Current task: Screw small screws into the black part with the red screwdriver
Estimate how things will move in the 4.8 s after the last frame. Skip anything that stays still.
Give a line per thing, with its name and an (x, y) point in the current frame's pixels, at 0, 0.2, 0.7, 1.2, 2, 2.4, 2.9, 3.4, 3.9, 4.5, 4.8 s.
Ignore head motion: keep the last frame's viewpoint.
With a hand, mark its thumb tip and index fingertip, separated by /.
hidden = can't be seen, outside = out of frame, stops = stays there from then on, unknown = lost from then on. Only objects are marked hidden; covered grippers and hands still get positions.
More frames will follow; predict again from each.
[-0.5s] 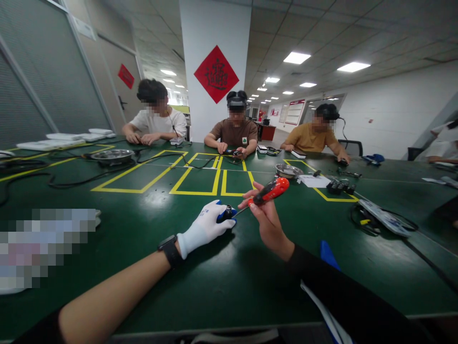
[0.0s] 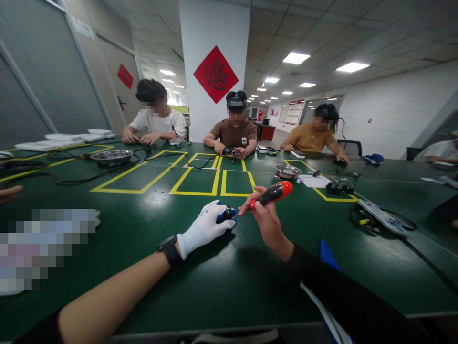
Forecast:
right hand: (255, 201)/(255, 193) (251, 203)/(252, 189) (252, 204)/(252, 189) (255, 202)/(253, 189) (249, 207)/(251, 207) (249, 207)/(252, 207) (250, 201)/(250, 193) (249, 204)/(249, 195) (250, 202)/(250, 198) stops

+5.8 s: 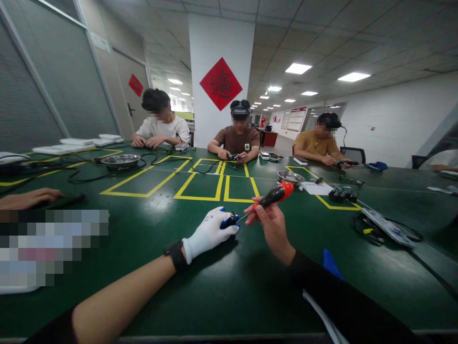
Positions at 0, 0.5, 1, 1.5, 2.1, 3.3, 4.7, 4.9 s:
red and black screwdriver: (268, 200) (275, 199) (276, 206) (278, 203) (275, 201) (256, 213) (262, 208) (263, 208)
small screw: hidden hidden hidden hidden hidden (221, 220) (224, 215) (226, 212)
left hand: (239, 228)/(236, 227) (239, 235)/(236, 211) (235, 233)/(235, 205) (234, 232)/(235, 204) (235, 234)/(239, 205) (221, 215)/(216, 200) (220, 202)/(222, 195) (226, 213)/(227, 202)
right hand: (258, 204)/(255, 199) (271, 199)/(264, 199) (276, 196)/(270, 204) (279, 196)/(272, 204) (268, 198)/(266, 198) (252, 209)/(248, 209) (262, 203)/(258, 204) (263, 202)/(260, 203)

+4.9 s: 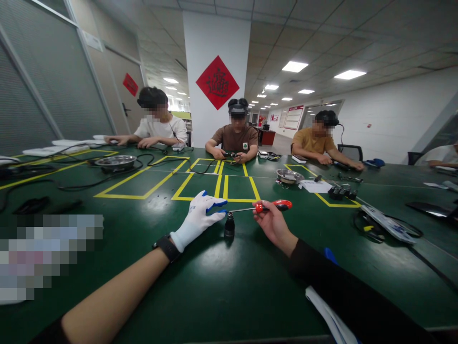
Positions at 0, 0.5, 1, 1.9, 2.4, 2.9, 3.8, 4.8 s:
red and black screwdriver: (263, 207) (263, 205) (245, 238) (248, 242) stops
small screw: (225, 212) (225, 207) (224, 209) (241, 230) (240, 218) (233, 227) stops
left hand: (225, 213)/(226, 202) (221, 210)/(224, 210) (219, 206)/(223, 201) (238, 228)/(245, 228) (220, 206)/(221, 189) (233, 236)/(235, 220) (237, 235)/(232, 226) (238, 233)/(232, 225)
right hand: (263, 201)/(260, 203) (262, 201)/(260, 201) (249, 231)/(237, 234) (243, 235)/(239, 232) (246, 221)/(240, 220) (239, 228)/(234, 229) stops

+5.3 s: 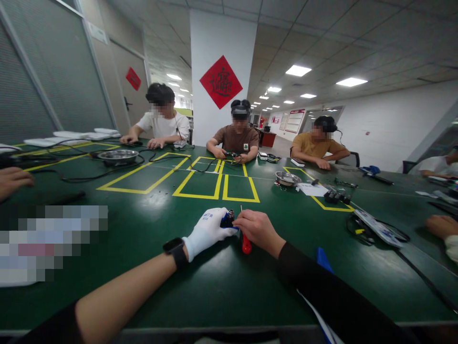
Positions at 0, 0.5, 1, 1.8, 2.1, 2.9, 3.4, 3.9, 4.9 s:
red and black screwdriver: (245, 240) (245, 240) (245, 240) (245, 240) (245, 240) (244, 242) (256, 207) (262, 204) (274, 213)
left hand: (237, 230)/(229, 223) (236, 229)/(229, 223) (236, 230)/(229, 225) (237, 232)/(230, 225) (237, 234)/(235, 218) (211, 196)/(215, 188) (221, 204)/(196, 176) (214, 200)/(219, 201) (237, 232)/(239, 218)
right hand: (238, 225)/(234, 226) (238, 225)/(234, 226) (237, 227)/(234, 226) (235, 229)/(235, 229) (248, 216)/(241, 214) (250, 233)/(242, 233) (250, 212)/(251, 210) (253, 210)/(255, 208) (259, 218)/(256, 214)

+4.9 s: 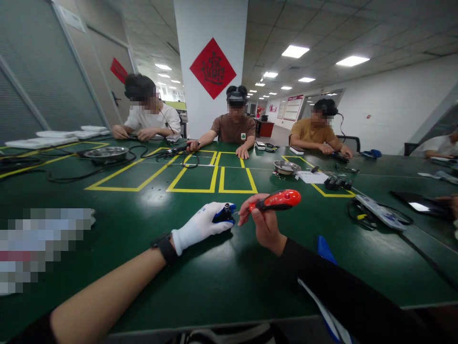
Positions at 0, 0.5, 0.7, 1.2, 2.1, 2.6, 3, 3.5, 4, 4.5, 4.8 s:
red and black screwdriver: (269, 203) (264, 205) (265, 205) (266, 204) (265, 205) (262, 201) (255, 191) (256, 192) (259, 196) (254, 190) (255, 191)
left hand: (232, 225)/(234, 210) (233, 225)/(233, 218) (233, 226)/(232, 220) (233, 226)/(234, 219) (231, 228)/(234, 208) (233, 223)/(230, 217) stops
right hand: (253, 208)/(251, 205) (249, 212)/(246, 208) (250, 211)/(247, 207) (249, 211)/(245, 207) (248, 212)/(245, 207) (247, 208)/(244, 204) (253, 198)/(243, 190) (249, 199)/(250, 191) (244, 204)/(248, 200) (249, 199)/(244, 189) (247, 202)/(244, 193)

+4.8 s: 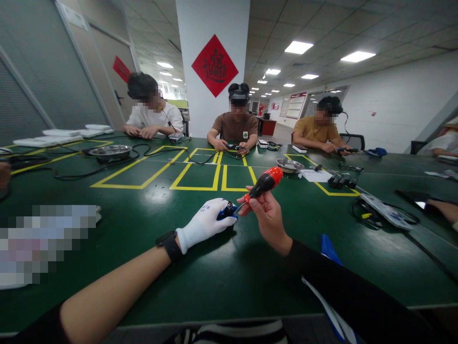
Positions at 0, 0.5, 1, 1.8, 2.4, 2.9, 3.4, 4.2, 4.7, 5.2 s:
red and black screwdriver: (260, 188) (264, 188) (264, 190) (263, 187) (267, 189) (266, 191) (267, 191) (262, 188) (264, 192) (271, 191)
right hand: (251, 199)/(248, 190) (257, 196)/(255, 189) (251, 198)/(256, 192) (252, 198)/(256, 189) (254, 197)/(254, 191) (249, 198)/(258, 193) (249, 197)/(252, 195) (256, 198)/(251, 187) (249, 202)/(253, 194) (256, 197)/(258, 194)

